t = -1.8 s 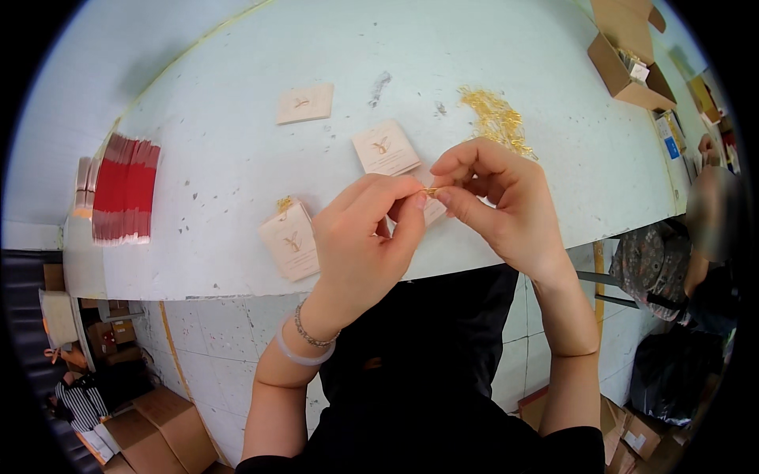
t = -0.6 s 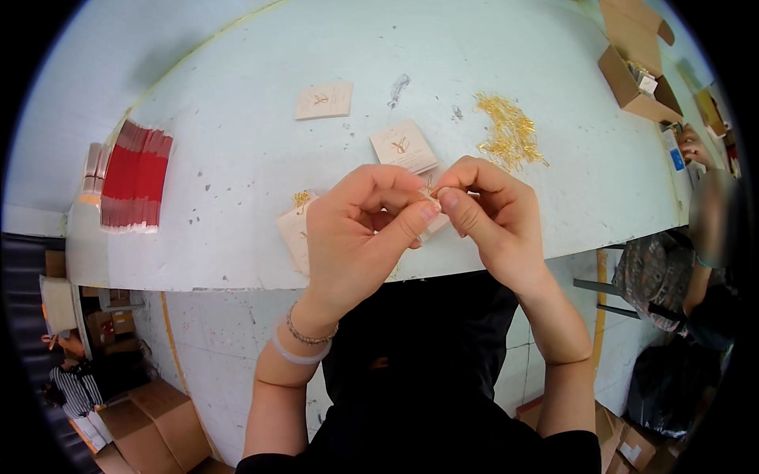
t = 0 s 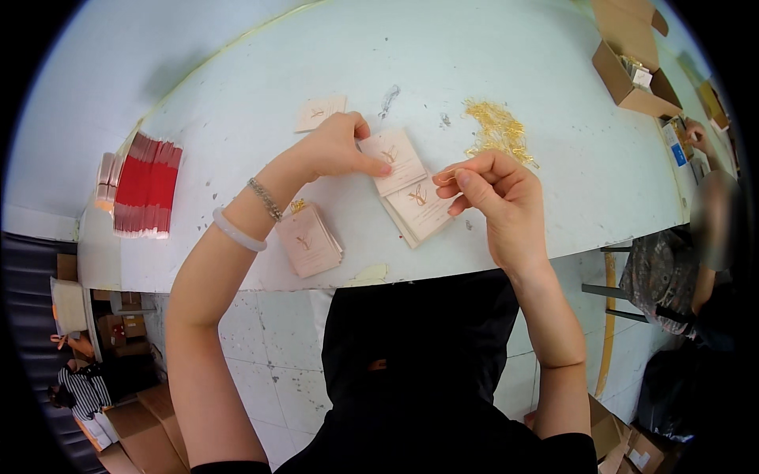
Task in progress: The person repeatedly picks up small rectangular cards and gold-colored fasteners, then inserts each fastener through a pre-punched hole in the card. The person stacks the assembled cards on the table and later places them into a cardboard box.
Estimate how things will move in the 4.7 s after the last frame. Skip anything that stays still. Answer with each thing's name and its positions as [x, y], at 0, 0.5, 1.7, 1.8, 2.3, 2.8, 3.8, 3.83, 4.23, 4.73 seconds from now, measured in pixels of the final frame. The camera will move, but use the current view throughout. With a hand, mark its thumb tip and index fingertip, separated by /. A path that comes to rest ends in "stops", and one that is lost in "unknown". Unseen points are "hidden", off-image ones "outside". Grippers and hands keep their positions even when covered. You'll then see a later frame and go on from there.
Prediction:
gold safety pin: [447, 180] [412, 152] [404, 144] [395, 162] [304, 212] [312, 208] hidden hidden hidden hidden
cream card with gold logo: [394, 160] [392, 173] [383, 158] [372, 179] [303, 249] [313, 243] [305, 238] stops
left hand: [388, 172]/[365, 141] [378, 159]/[369, 139] [367, 182]/[385, 170] [358, 206]/[373, 192] [300, 249]/[287, 223] [307, 240]/[299, 218] [364, 209]/[354, 190] [381, 205]/[374, 187] [458, 162]/[458, 158] [454, 161]/[464, 154]
right hand: [459, 172]/[454, 176] [423, 149]/[422, 154] [417, 141]/[420, 140] [415, 154]/[415, 155] [313, 204]/[314, 204] [320, 203]/[318, 201] [488, 150]/[488, 148] [489, 149]/[488, 148] [483, 160]/[476, 157] [478, 152]/[473, 153]

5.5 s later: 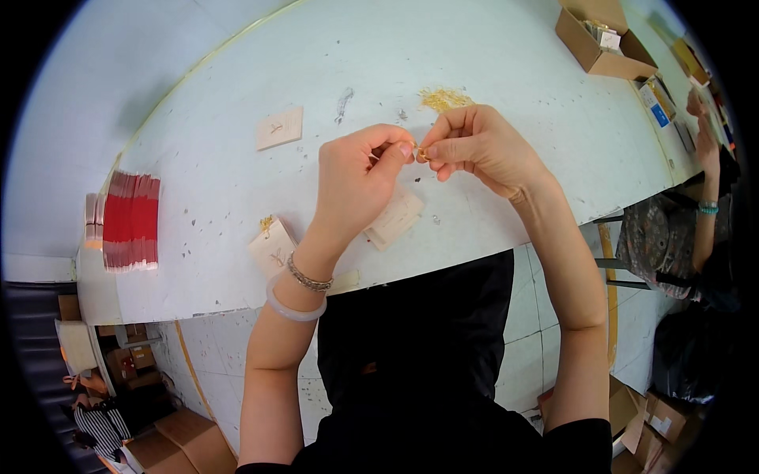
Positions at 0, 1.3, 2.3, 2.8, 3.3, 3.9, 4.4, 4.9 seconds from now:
gold safety pin: [420, 153] [380, 132] [341, 185] [256, 233] [263, 226] [270, 241] stops
cream card with gold logo: hidden [360, 172] [336, 213] [269, 264] [277, 258] [285, 270] stops
left hand: [404, 146]/[410, 148] [360, 151]/[355, 144] [353, 219]/[349, 204] [277, 257]/[259, 236] [287, 251]/[272, 233] [263, 251]/[236, 231] [253, 254]/[234, 242] [419, 180]/[416, 158]
right hand: [429, 149]/[427, 149] [398, 139]/[393, 132] [367, 165]/[375, 162] [279, 216]/[281, 213] [289, 214]/[288, 210] [462, 147]/[465, 139] [472, 121]/[475, 124] [430, 162]/[427, 169]

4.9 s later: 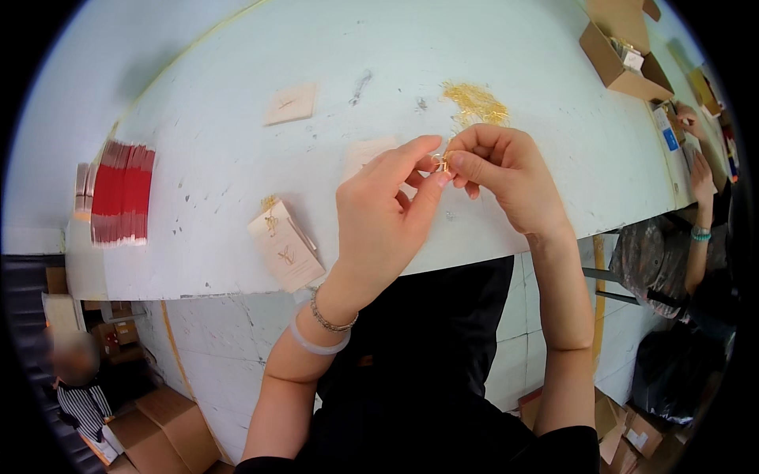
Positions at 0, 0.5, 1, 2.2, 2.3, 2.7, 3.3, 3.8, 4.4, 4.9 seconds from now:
gold safety pin: [441, 164] [440, 148] [449, 138] [438, 171] [438, 171] [426, 160] [421, 165] [414, 153] [385, 128] [359, 201]
cream card with gold logo: [370, 156] [370, 156] [370, 156] [370, 156] [370, 156] [370, 156] [370, 156] [372, 166] [372, 165] [331, 235]
left hand: [439, 173]/[439, 151] [439, 161]/[441, 156] [438, 141]/[441, 133] [408, 167]/[425, 164] [408, 167]/[423, 167] [404, 161]/[403, 149] [395, 157]/[376, 134] [359, 175]/[336, 127] [366, 167]/[357, 152] [338, 246]/[332, 213]
right hand: [452, 156]/[448, 163] [448, 150]/[444, 150] [461, 135]/[454, 132] [442, 166]/[445, 169] [441, 171]/[447, 174] [442, 165]/[441, 155] [439, 173]/[434, 172] [425, 156]/[417, 152] [395, 135]/[392, 130] [363, 199]/[358, 194]

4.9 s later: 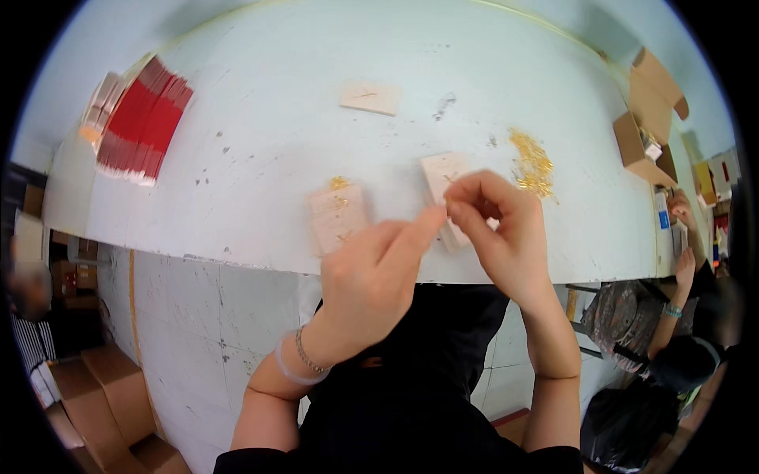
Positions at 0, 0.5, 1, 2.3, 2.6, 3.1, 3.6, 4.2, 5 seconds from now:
gold safety pin: [446, 207] [362, 216] [358, 211] hidden hidden hidden hidden hidden hidden
cream card with gold logo: [415, 231] [355, 247] [355, 242] [363, 259] [363, 264] [383, 277] [452, 242] [588, 152] [632, 184]
stack of pinned cream cards: [339, 220] [339, 220] [345, 220] [352, 256] [352, 267] [370, 287] [457, 250] [624, 148] [663, 166]
left hand: [415, 243]/[432, 212] [352, 263]/[334, 226] [353, 257]/[333, 193] [360, 269]/[340, 224] [363, 273]/[341, 232] [375, 286]/[357, 252] [428, 236]/[427, 209] [577, 138]/[563, 139] [627, 172]/[623, 161]
right hand: [453, 207]/[451, 202] [365, 222]/[362, 216] [385, 235]/[382, 194] [374, 285]/[390, 246] [387, 268]/[389, 245] [413, 274]/[408, 250] [483, 252]/[484, 215] [601, 180]/[606, 146] [635, 183]/[633, 175]

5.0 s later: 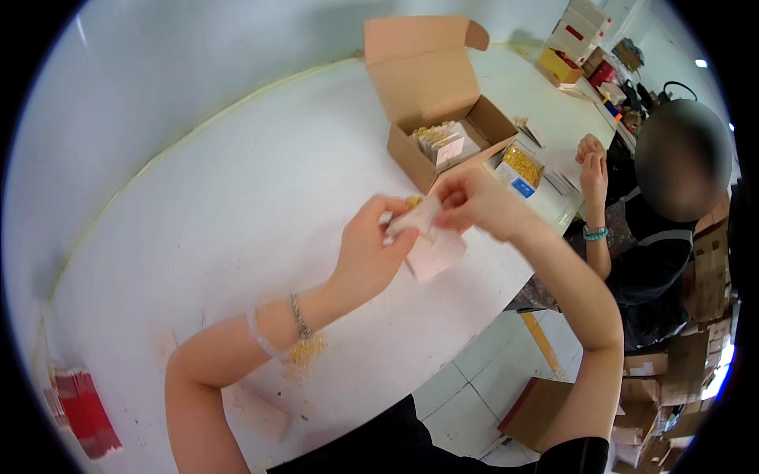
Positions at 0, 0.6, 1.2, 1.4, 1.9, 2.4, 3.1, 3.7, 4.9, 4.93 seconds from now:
cream card with gold logo: [429, 237] [464, 125] hidden hidden hidden hidden hidden hidden hidden hidden
stack of pinned cream cards: [428, 241] [485, 118] [466, 139] [468, 141] [443, 147] stops
small stack of cream cards: [164, 346] [164, 346] [164, 346] [164, 346] [164, 346] [164, 346] [223, 415] [220, 431] [215, 420] [215, 420]
fanned stack of cream cards: [257, 412] [257, 412] [257, 412] [257, 412] [257, 412] [257, 412] [225, 388] stops
gold safety pin: hidden hidden hidden hidden hidden [303, 411] [303, 411] [312, 399] [261, 473] [261, 473]
left hand: [414, 230]/[406, 212] [441, 143]/[431, 115] [432, 138]/[428, 125] [433, 139]/[432, 130] [381, 117]/[366, 97] [158, 364]/[138, 336] [220, 428]/[208, 408] [241, 458]/[226, 445] [268, 469]/[264, 467] [267, 469]/[263, 467]
right hand: [438, 223]/[436, 207] [469, 118]/[467, 109] [458, 142]/[458, 134] [459, 143]/[457, 137] [459, 129]/[454, 128] [481, 98]/[471, 80] [261, 415]/[236, 397] [324, 389]/[326, 387] [276, 468]/[270, 463] [275, 469]/[269, 463]

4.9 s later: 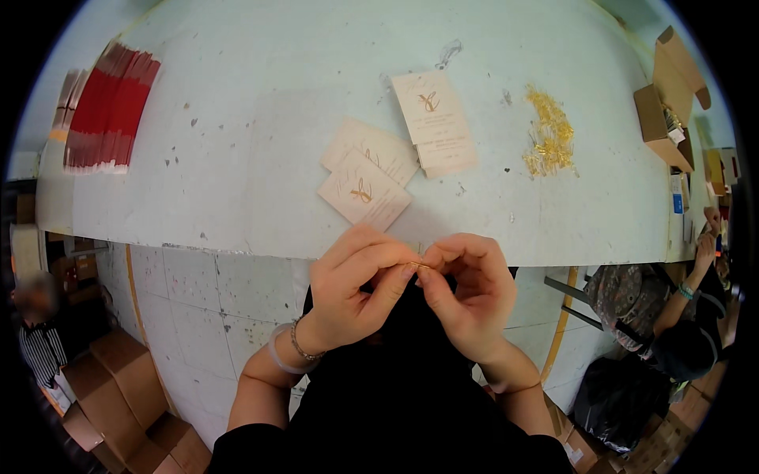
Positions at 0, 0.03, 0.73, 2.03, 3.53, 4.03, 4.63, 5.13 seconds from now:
gold safety pin: [419, 264] [419, 264] [418, 258] [425, 261] [500, 251] [487, 193] stops
cream card with gold logo: [364, 193] [364, 193] [364, 193] [410, 243] [466, 260] [477, 239] [478, 232] [478, 232]
cream card with gold logo: [374, 152] [374, 152] [374, 152] [374, 152] [374, 152] [374, 152] [338, 163] [365, 187]
gold safety pin: hidden hidden hidden hidden hidden hidden [531, 160] [498, 205]
left hand: [409, 267]/[413, 258] [408, 265]/[412, 258] [368, 232]/[351, 202] [407, 251]/[411, 253] [442, 275]/[467, 251] [460, 240]/[464, 201] [342, 172]/[301, 138] [368, 207]/[386, 182]
right hand: [424, 270]/[431, 257] [424, 271]/[428, 256] [420, 263]/[427, 262] [424, 269]/[431, 267] [480, 256]/[486, 248] [475, 191]/[478, 190] [533, 166]/[537, 167] [504, 206]/[505, 192]

